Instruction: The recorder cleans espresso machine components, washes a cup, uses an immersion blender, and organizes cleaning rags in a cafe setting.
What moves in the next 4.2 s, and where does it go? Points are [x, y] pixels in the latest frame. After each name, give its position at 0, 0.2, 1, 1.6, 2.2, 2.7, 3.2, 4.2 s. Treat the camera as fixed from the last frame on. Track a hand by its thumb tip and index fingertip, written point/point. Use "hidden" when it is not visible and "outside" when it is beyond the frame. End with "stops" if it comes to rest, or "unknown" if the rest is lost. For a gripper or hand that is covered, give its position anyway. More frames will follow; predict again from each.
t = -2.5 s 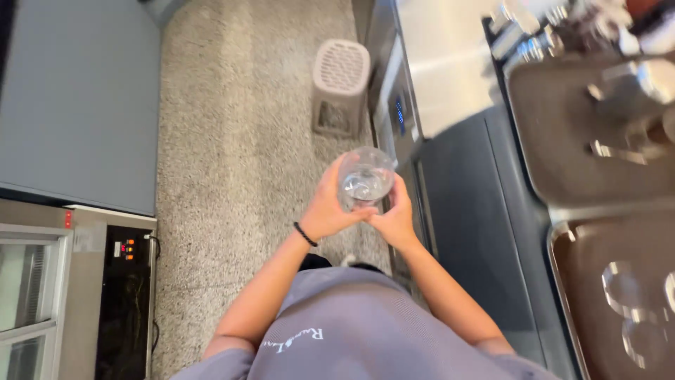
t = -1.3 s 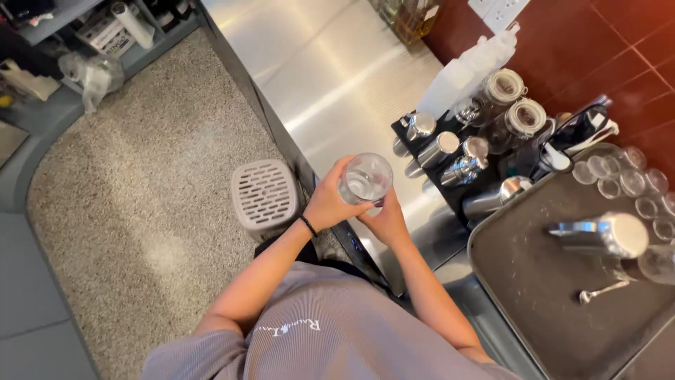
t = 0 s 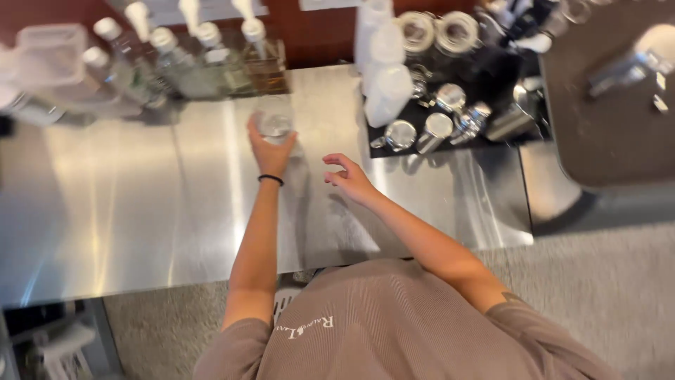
clear plastic measuring cup: [275, 127] [263, 111] [277, 116] stops
black corded immersion blender: hidden hidden [541, 13] [532, 2] outside outside outside [584, 129]
left hand: [295, 135]/[255, 112] [292, 120]/[252, 99] [389, 143]/[388, 135] [486, 98]/[485, 92] [562, 88]/[556, 43] [534, 8]/[520, 7] [647, 20]/outside [463, 175]/[467, 175]
right hand: [328, 174]/[326, 158] [356, 171]/[354, 159] [520, 85]/[523, 74] [511, 22]/outside outside outside [667, 100]/outside [594, 144]/[577, 90]

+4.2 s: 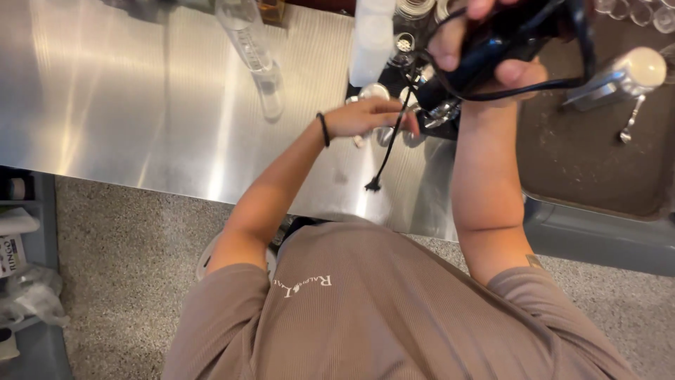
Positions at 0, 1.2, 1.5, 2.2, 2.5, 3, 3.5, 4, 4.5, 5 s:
black corded immersion blender: [496, 47] [393, 93] [385, 96] [371, 70] [367, 69] [375, 43] [375, 32] [383, 48] [396, 39] [398, 51]
left hand: [403, 123]/[411, 129] outside outside outside outside outside outside outside [341, 40]/[367, 61] [313, 111]/[316, 117]
right hand: [507, 76]/[502, 4] [377, 87]/[384, 76] [365, 87]/[371, 80] [351, 61]/[355, 57] [345, 53]/[349, 50] [352, 23]/[359, 21] [357, 18]/[364, 12] [362, 38]/[371, 22] [394, 27]/[392, 23] [411, 35]/[410, 32]

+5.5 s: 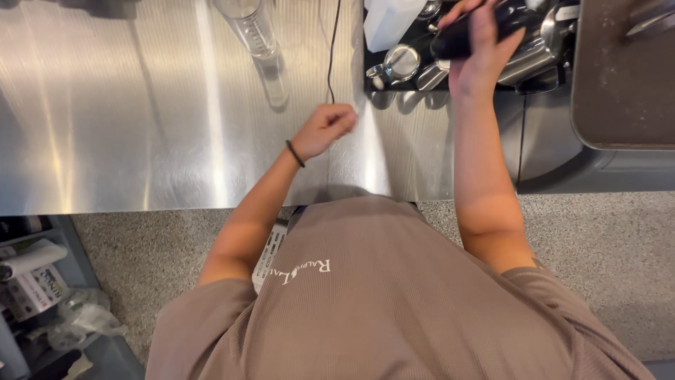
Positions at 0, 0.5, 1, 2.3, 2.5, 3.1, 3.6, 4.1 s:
clear plastic measuring cup: [249, 23] [249, 23] [249, 23] outside outside outside [267, 9] [269, 14]
black corded immersion blender: [480, 30] [426, 29] outside outside outside outside outside outside
left hand: [353, 118]/[347, 131] [344, 124]/[351, 105] [250, 51]/[205, 12] [275, 13]/outside [275, 13]/outside [282, 10]/outside [264, 20]/outside outside
right hand: [482, 10]/[482, 7] [436, 14]/[431, 5] outside outside outside outside outside [242, 18]/outside

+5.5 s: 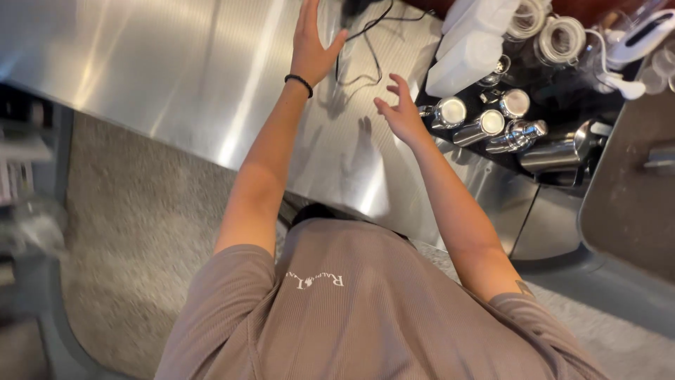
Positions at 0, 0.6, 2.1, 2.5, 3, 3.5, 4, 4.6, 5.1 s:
left hand: [344, 33]/outside [279, 266]/[258, 255] outside outside outside outside outside outside outside
right hand: [375, 103]/[392, 76] [309, 222]/[301, 221] outside outside outside outside outside outside outside

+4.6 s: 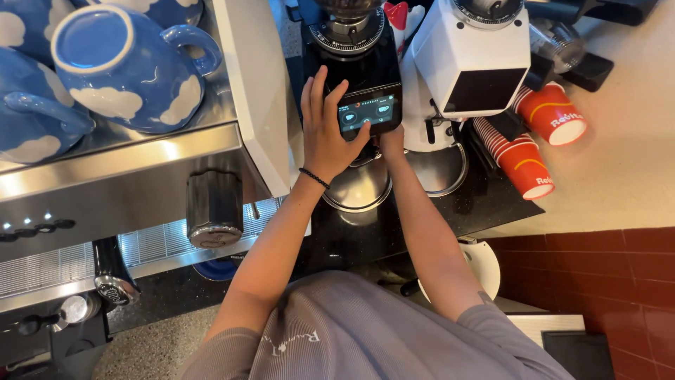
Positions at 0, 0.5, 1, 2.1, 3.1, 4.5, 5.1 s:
left hand: [365, 122]/[344, 82] [371, 117]/[341, 82] [369, 120]/[340, 83] [379, 125]/[353, 85] [499, 84]/[508, 36] [457, 311]/[484, 293] outside
right hand: [379, 115]/[376, 118] [380, 116]/[377, 115] [379, 118]/[376, 115] [389, 124]/[383, 124] [467, 101]/[460, 96] [444, 247]/[438, 246] outside

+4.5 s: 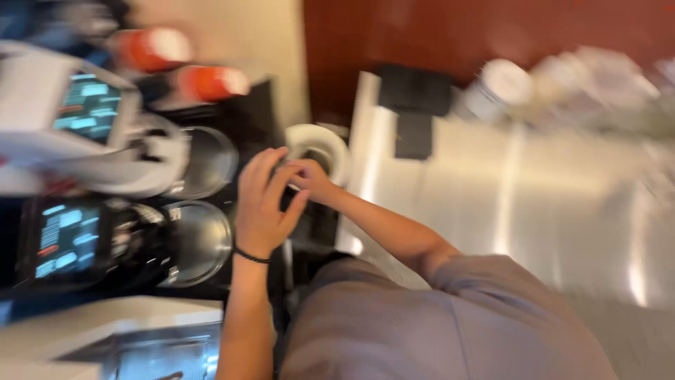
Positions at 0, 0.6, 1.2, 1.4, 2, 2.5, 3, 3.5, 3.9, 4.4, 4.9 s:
left hand: [308, 195]/[295, 168] outside/[501, 374] outside outside outside outside outside outside outside outside outside
right hand: [282, 174]/[281, 178] [514, 365]/[509, 364] outside outside outside outside outside outside outside outside outside

